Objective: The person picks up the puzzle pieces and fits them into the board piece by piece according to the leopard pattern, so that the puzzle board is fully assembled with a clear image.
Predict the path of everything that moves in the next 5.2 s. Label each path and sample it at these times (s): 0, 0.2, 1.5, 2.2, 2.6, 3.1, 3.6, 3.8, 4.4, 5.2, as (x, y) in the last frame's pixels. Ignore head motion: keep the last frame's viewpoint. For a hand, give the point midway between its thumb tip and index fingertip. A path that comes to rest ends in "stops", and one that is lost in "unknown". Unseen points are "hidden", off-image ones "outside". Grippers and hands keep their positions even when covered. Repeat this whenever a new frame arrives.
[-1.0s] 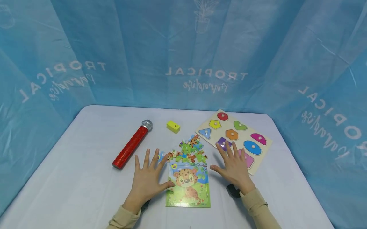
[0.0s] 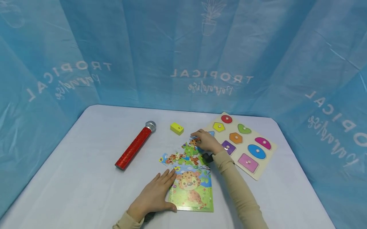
orange spotted jigsaw piece: (196, 141) (195, 141) (201, 153) (189, 172) (187, 173) stops
blue jigsaw piece with yellow bird: (167, 158) (167, 158) (167, 158) (167, 158) (167, 158) (167, 158) (165, 159) (164, 158) (182, 152) (177, 169)
right hand: (190, 139) (191, 140) (199, 148) (189, 167) (189, 168) (180, 161) (160, 157) (159, 157) (175, 151) (175, 167)

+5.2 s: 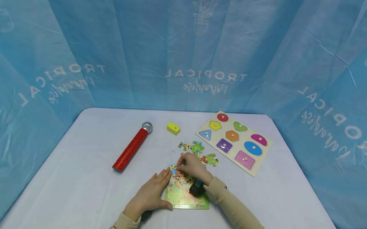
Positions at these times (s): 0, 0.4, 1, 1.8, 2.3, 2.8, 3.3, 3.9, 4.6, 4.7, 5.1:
green grass corner jigsaw piece: (197, 148) (197, 148) (197, 148) (198, 150) (203, 151) (182, 173) (174, 190) (175, 196) stops
right hand: (173, 167) (172, 169) (174, 169) (189, 149) (196, 151) (180, 167) (173, 189) (171, 185) (181, 144) (181, 145) (179, 153)

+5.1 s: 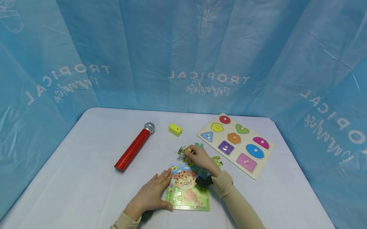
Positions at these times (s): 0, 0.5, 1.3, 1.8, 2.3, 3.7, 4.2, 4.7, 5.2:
jigsaw piece with cheek and flower: (185, 151) (178, 180) (177, 183) (177, 183) (176, 184) stops
blue and green edge jigsaw piece: (196, 158) (196, 158) (196, 158) (196, 158) (196, 158) (195, 158) (195, 157) (193, 166) (198, 163)
right hand: (180, 154) (175, 180) (171, 183) (174, 183) (174, 182) (184, 162) (189, 156) (193, 166) (193, 166)

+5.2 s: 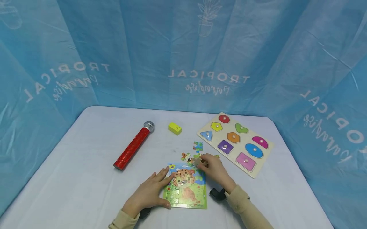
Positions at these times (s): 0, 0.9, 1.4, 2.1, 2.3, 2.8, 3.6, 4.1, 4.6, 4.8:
blue and green edge jigsaw piece: (198, 162) (200, 181) stops
green jigsaw piece with leopard body: (203, 159) (203, 159) (203, 159) (202, 158) (202, 158) (200, 159) (203, 156) (186, 197) stops
right hand: (193, 165) (192, 185) (193, 185) (198, 158) (197, 157) (196, 158) (203, 156) (186, 192) (182, 196) (181, 194)

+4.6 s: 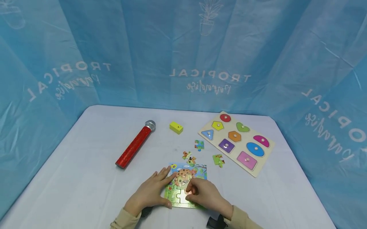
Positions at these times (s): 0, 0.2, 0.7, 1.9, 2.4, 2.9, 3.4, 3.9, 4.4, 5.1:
leopard face jigsaw piece: (189, 157) (189, 157) (189, 157) (206, 156) (212, 153) (190, 172) (187, 178) (188, 179) (187, 181) (190, 183)
right hand: (183, 194) (183, 193) (183, 161) (203, 155) (205, 151) (184, 173) (181, 177) (181, 173) (185, 169) (191, 177)

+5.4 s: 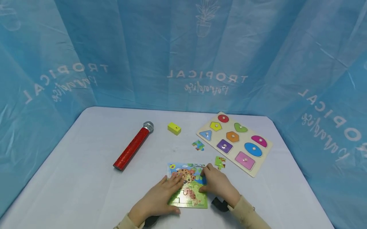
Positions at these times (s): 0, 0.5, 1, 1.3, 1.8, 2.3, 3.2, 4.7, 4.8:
left hand: (178, 195) (187, 202) stops
right hand: (195, 183) (198, 183) (194, 181) (195, 185) (194, 184) (195, 188) (208, 179) (194, 178) (194, 173)

